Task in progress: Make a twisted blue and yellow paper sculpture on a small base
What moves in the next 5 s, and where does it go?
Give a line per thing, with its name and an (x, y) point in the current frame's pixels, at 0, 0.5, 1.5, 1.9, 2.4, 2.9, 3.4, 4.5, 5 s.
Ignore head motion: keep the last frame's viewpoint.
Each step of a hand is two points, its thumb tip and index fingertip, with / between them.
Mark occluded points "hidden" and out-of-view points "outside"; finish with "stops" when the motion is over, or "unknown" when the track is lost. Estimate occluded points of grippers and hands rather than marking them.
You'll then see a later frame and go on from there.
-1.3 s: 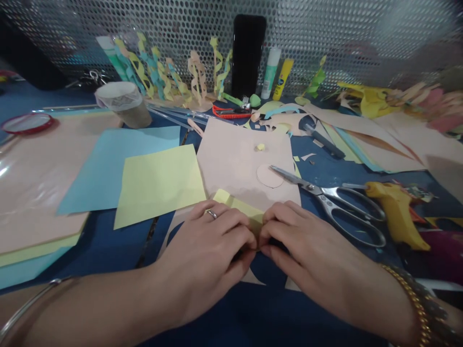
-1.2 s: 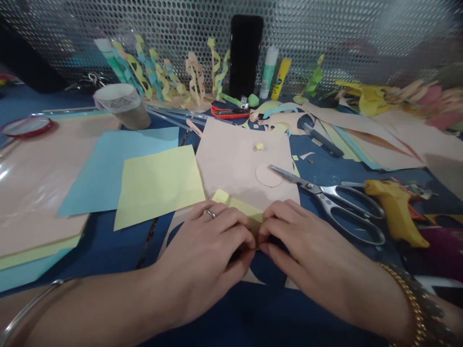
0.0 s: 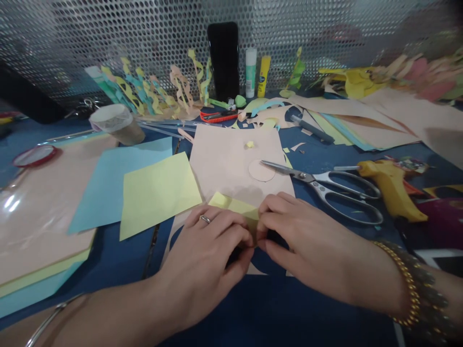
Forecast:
folded yellow paper piece: (241, 211) (241, 210) (238, 204) (228, 170) (224, 169) stops
left hand: (248, 247)/(250, 250) (249, 243)/(251, 248) (247, 237)/(246, 238) (236, 198)/(232, 202) (227, 195)/(228, 197) stops
right hand: (266, 238)/(266, 244) (268, 240)/(266, 247) (265, 240)/(260, 239) (244, 198)/(248, 201) (242, 191)/(244, 197) (243, 190)/(245, 197) (238, 192)/(242, 198) stops

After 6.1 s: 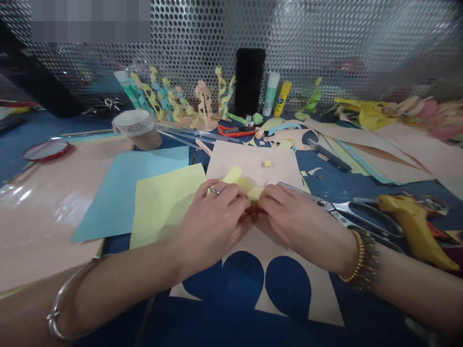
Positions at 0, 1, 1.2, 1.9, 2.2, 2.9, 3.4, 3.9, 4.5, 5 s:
folded yellow paper piece: (245, 185) (245, 198) (246, 200) (246, 198) (245, 193) (245, 192) (247, 190) (246, 189) (242, 195) (244, 192)
left hand: (252, 214)/(245, 213) (252, 251)/(254, 240) (253, 250)/(254, 240) (248, 237)/(256, 233) (243, 223)/(257, 211) (247, 223)/(253, 217) (247, 220)/(253, 217) (246, 218)/(253, 219) (233, 232)/(247, 221) (238, 226)/(249, 218)
right hand: (263, 216)/(267, 222) (259, 213)/(263, 218) (268, 202)/(263, 211) (265, 212)/(260, 216) (266, 212)/(266, 216) (268, 213)/(265, 217) (268, 213)/(264, 217) (264, 214)/(263, 217) (264, 214)/(264, 219) (268, 215)/(265, 219)

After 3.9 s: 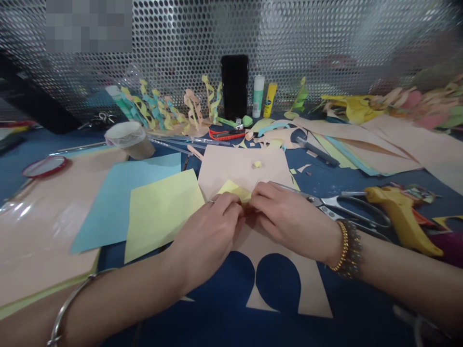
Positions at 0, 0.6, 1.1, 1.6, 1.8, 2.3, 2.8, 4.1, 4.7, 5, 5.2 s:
folded yellow paper piece: (235, 191) (232, 197) (233, 194) (236, 192) (233, 194) (232, 203) (232, 201) (236, 193) (236, 192) (232, 193) (232, 197)
left hand: (235, 219)/(244, 219) (224, 234)/(238, 222) (229, 228)/(240, 219) (233, 217)/(239, 219) (231, 229)/(241, 222) (243, 246)/(249, 231) (244, 245)/(251, 225) (235, 217)/(238, 219) (230, 217)/(234, 219) (223, 228)/(239, 217) (227, 228)/(239, 220)
right hand: (253, 214)/(253, 217) (253, 214)/(254, 219) (257, 215)/(255, 219) (255, 213)/(254, 218) (253, 213)/(253, 217) (250, 212)/(252, 217) (253, 205)/(253, 212) (252, 213)/(253, 215) stops

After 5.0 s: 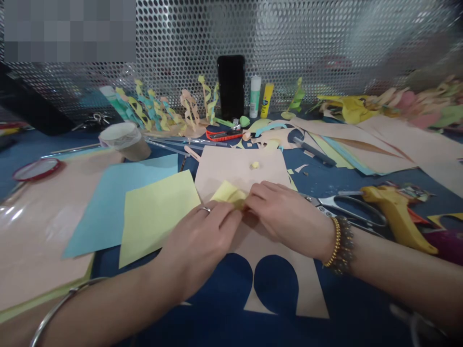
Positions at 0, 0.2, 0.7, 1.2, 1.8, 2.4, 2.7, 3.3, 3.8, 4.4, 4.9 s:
folded yellow paper piece: (229, 195) (229, 198) (231, 199) (233, 204) (233, 204) (232, 204) (230, 205) (228, 205) (228, 203) (231, 201) (231, 201)
left hand: (221, 230)/(237, 219) (224, 230)/(236, 221) (223, 232)/(232, 226) (219, 229)/(231, 232) (220, 230)/(230, 229) (216, 229)/(225, 228) (212, 245)/(229, 234) (224, 242)/(237, 223) (227, 244)/(234, 233) (222, 227)/(230, 225) (216, 229)/(227, 228)
right hand: (252, 212)/(252, 214) (250, 211)/(253, 215) (260, 208)/(263, 213) (254, 221)/(252, 223) (255, 223)/(256, 228) (251, 224)/(256, 228) (252, 224)/(256, 230) (255, 215)/(257, 217) (251, 220)/(250, 223) stops

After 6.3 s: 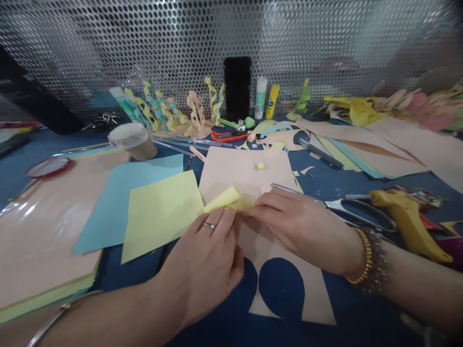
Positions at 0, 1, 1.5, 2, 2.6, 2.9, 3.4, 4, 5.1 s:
folded yellow paper piece: (229, 200) (235, 204) (229, 210) (229, 204) (229, 203) (228, 210) (228, 214) (228, 218) (223, 213)
left hand: (238, 244)/(239, 217) (223, 230)/(231, 229) (229, 246)/(236, 234) (234, 245)/(237, 229) (236, 245)/(231, 238) (236, 256)/(235, 243) (242, 257)/(244, 228) (248, 277)/(249, 238) (246, 262)/(249, 230)
right hand: (263, 219)/(251, 219) (255, 225)/(251, 227) (255, 226)/(255, 230) (258, 223)/(258, 227) (258, 222)/(255, 224) (258, 232)/(257, 234) (260, 217)/(260, 224) (255, 230)/(253, 234) (262, 216)/(253, 218)

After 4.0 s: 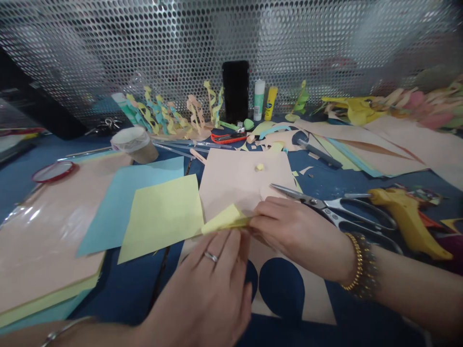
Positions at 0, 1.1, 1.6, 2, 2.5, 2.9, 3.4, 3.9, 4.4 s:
folded yellow paper piece: (229, 219) (223, 213) (225, 212) (225, 211) (225, 214) (224, 209) (224, 206) (223, 204) (230, 201)
left hand: (249, 276)/(249, 238) (246, 262)/(249, 230) (240, 257)/(248, 231) (244, 261)/(249, 232) (245, 262)/(249, 228) (243, 253)/(247, 223) (241, 252)/(247, 219) (240, 249)/(245, 217) (223, 224)/(238, 221)
right hand: (255, 230)/(253, 234) (262, 216)/(253, 218) (257, 221)/(261, 226) (258, 226)/(261, 230) (258, 222)/(260, 228) (260, 218)/(259, 223) (258, 222)/(251, 222) (260, 218)/(252, 220) (261, 216)/(255, 218)

